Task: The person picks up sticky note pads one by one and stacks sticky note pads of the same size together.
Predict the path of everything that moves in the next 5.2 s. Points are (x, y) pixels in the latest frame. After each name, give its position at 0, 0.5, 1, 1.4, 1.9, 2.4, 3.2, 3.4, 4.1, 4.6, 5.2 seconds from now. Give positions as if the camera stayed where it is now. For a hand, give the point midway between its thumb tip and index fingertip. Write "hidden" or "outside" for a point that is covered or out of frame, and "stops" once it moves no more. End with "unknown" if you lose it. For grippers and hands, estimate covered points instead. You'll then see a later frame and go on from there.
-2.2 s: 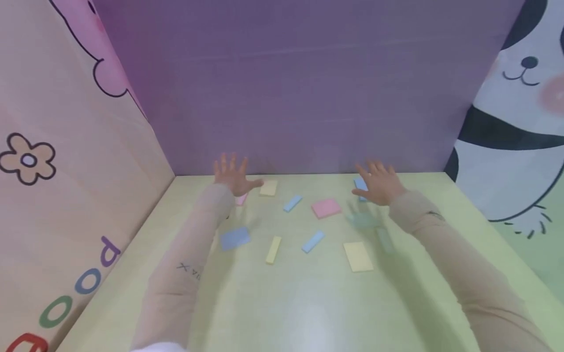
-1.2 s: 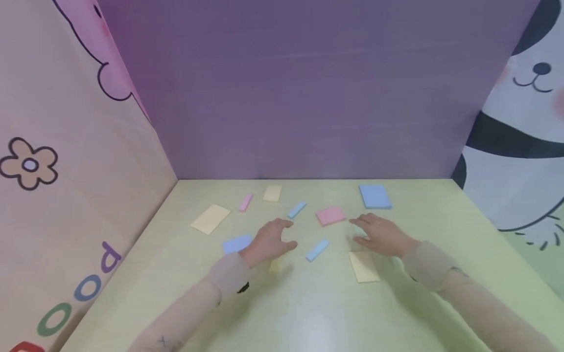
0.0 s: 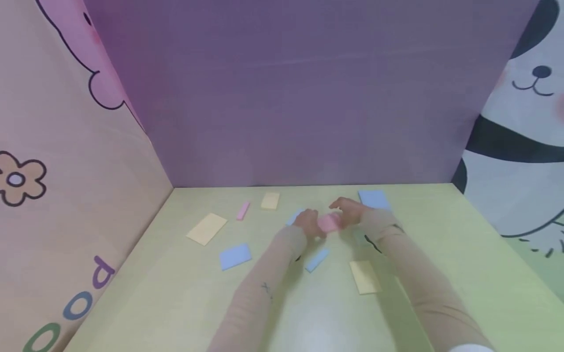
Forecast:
pink rectangular sticky note pad: (330, 223) (330, 223) (329, 223) (326, 227) (321, 231) stops
left hand: (323, 225) (324, 229) (323, 228) (320, 227) (316, 231) (314, 231) (314, 232) (314, 232) (314, 233) (305, 220) (275, 198)
right hand: (337, 216) (339, 222) (338, 224) (336, 228) (332, 235) stops

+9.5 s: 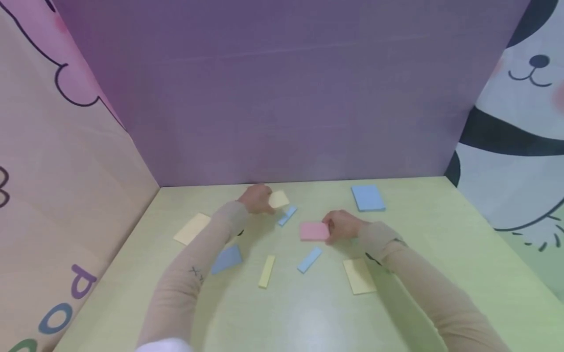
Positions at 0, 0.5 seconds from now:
small yellow rectangular sticky note pad: (278, 199) (294, 210)
left hand: (274, 204) (290, 215)

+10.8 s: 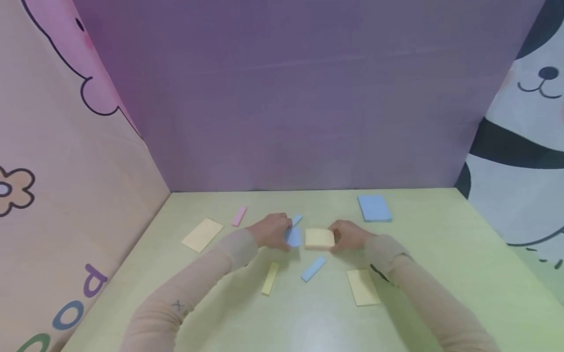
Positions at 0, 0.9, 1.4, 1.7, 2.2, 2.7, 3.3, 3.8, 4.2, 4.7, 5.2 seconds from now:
small yellow rectangular sticky note pad: (319, 238) (324, 238) (327, 241) (326, 243) stops
blue rectangular sticky note pad: (293, 237) (312, 231) (319, 231) (323, 231) (326, 233) stops
left hand: (290, 240) (309, 233) (316, 234) (319, 234) (323, 235) (323, 236) (323, 238) stops

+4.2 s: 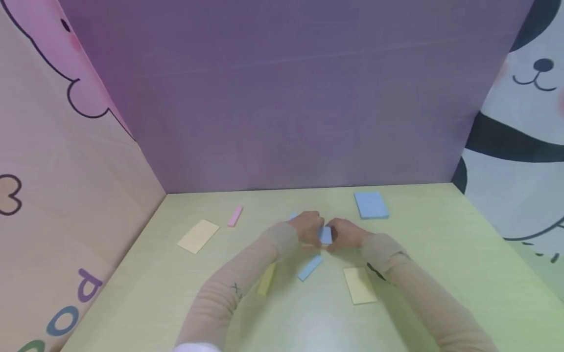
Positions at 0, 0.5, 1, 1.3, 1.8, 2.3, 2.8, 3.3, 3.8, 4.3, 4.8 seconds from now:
right hand: (328, 240) (328, 241) (328, 240) (328, 240) (328, 240) (327, 240) (327, 240) (328, 240) (328, 240) (341, 227) (361, 227)

